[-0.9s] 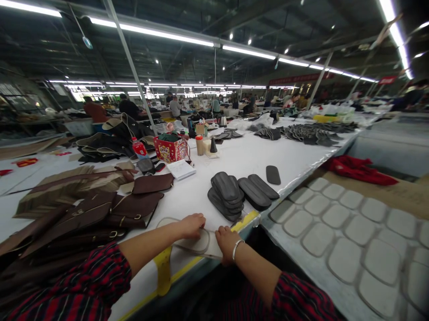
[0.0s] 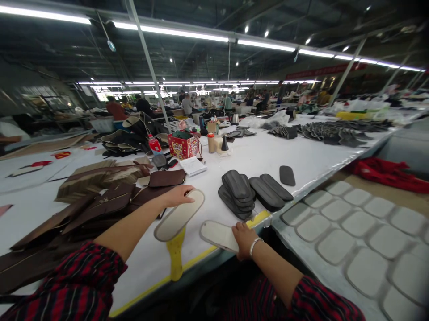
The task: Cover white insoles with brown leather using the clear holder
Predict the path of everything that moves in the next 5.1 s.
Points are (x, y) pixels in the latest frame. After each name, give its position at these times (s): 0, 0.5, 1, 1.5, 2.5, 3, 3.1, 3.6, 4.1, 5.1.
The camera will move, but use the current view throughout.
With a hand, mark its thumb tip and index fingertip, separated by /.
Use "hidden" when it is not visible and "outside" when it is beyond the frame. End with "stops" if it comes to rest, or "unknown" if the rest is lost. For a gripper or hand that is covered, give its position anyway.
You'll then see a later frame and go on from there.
long white insole with grey rim: (221, 236) (265, 234) (281, 234) (333, 275) outside outside outside outside outside outside
white oval insole with grey rim: (180, 215) (208, 216) (206, 209) stops
left hand: (196, 201)/(198, 194) (207, 196)/(206, 189) (284, 252)/(284, 239) (330, 288)/(323, 268) unknown
right hand: (240, 260)/(232, 233) (284, 270)/(280, 232) (308, 280)/(317, 235) outside unknown

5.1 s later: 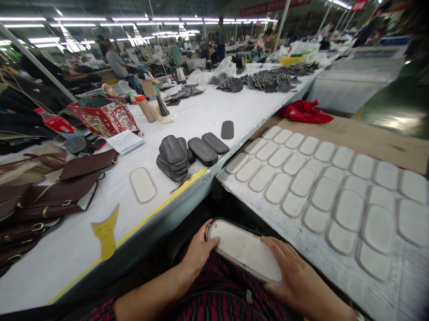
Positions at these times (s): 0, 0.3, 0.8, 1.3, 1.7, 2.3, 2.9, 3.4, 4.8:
left hand: (219, 237)/(214, 219) (219, 235)/(214, 219) (233, 249)/(241, 249) (254, 298)/(261, 260) (255, 296)/(275, 265) (251, 298)/(274, 268) (255, 298)/(275, 267) (256, 303)/(274, 267) (259, 312)/(268, 261)
right hand: (275, 280)/(263, 240) (274, 280)/(261, 239) (271, 285)/(262, 233) (329, 272)/(328, 238) (322, 294)/(323, 302) (304, 281)/(307, 295) (298, 280)/(303, 292) (296, 268)/(292, 281) (281, 265)/(289, 272)

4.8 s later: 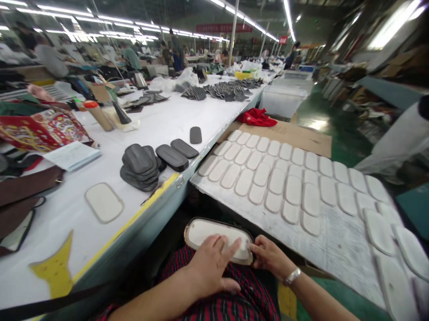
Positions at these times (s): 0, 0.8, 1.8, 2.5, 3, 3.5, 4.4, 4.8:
left hand: (233, 286)/(236, 242) (190, 225)/(183, 227) (228, 242)/(238, 235) (193, 230)/(209, 217) (196, 229)/(207, 219) (220, 247)/(222, 225) (222, 257)/(221, 257) (199, 239)/(194, 209)
right hand: (247, 242)/(255, 246) (246, 241)/(254, 244) (239, 251)/(234, 231) (211, 218)/(213, 228) unknown

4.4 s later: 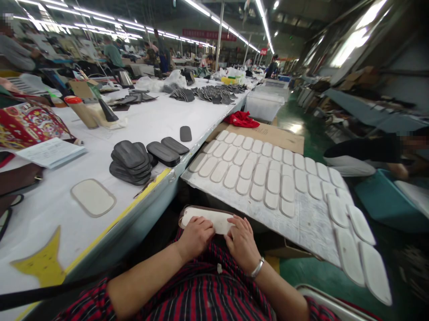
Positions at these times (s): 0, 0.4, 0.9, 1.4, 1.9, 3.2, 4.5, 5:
yellow forked plastic tool: (44, 264) (44, 264) (44, 264) (44, 264) hidden (251, 228) (245, 229) (233, 209)
brown leather cover: (213, 235) (210, 237) (209, 237) (210, 236) (210, 236) (204, 235) (204, 235) (209, 237)
left hand: (215, 233)/(214, 235) (195, 219)/(189, 195) (190, 229)/(184, 204) (154, 236)/(147, 212) unknown
right hand: (230, 235)/(228, 237) (224, 240)/(227, 207) (198, 234)/(200, 202) (191, 215)/(195, 199) (169, 264)/(163, 260) (240, 213)/(240, 217) (238, 213)/(240, 225) (221, 200)/(228, 206)

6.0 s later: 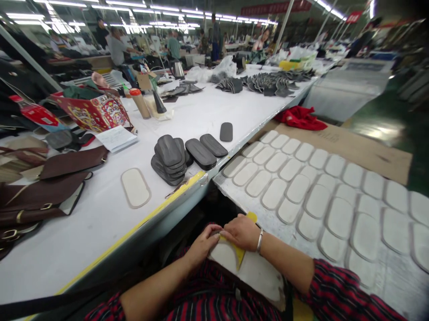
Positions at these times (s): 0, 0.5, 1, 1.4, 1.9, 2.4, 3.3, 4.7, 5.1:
long white insole with grey rim: (247, 269) (245, 262) (246, 265) (234, 251) (234, 248) (241, 262) (240, 260) (244, 261) (242, 258)
yellow forked plastic tool: (241, 239) (315, 292) outside (301, 311) (287, 291) outside (190, 273) (218, 293) outside
brown leather cover: (241, 287) (241, 280) (246, 290) (231, 268) (230, 265) (236, 285) (235, 280) (245, 284) (237, 279)
left hand: (219, 235)/(222, 229) (218, 232)/(223, 228) (242, 287)/(242, 234) outside/(282, 254) (270, 305)/(279, 245) (224, 235)/(224, 212) (204, 213)/(226, 226) (231, 234)/(229, 228) (219, 269)/(223, 223)
right hand: (220, 232)/(226, 234) (302, 269)/(294, 275) outside/(297, 310) (292, 314)/(291, 297) (277, 288)/(284, 285) outside (193, 260)/(194, 262) (219, 276)/(216, 280) outside

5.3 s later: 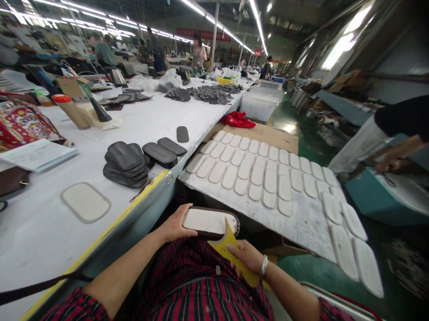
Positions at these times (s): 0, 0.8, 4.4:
yellow forked plastic tool: (233, 252) (271, 230) (9, 270)
brown leather cover: (208, 236) (216, 239) (208, 247)
left hand: (195, 235)/(193, 205) (219, 236)/(213, 205) (177, 234)/(182, 237)
right hand: (227, 244)/(229, 257) (262, 219)/(257, 220) unknown

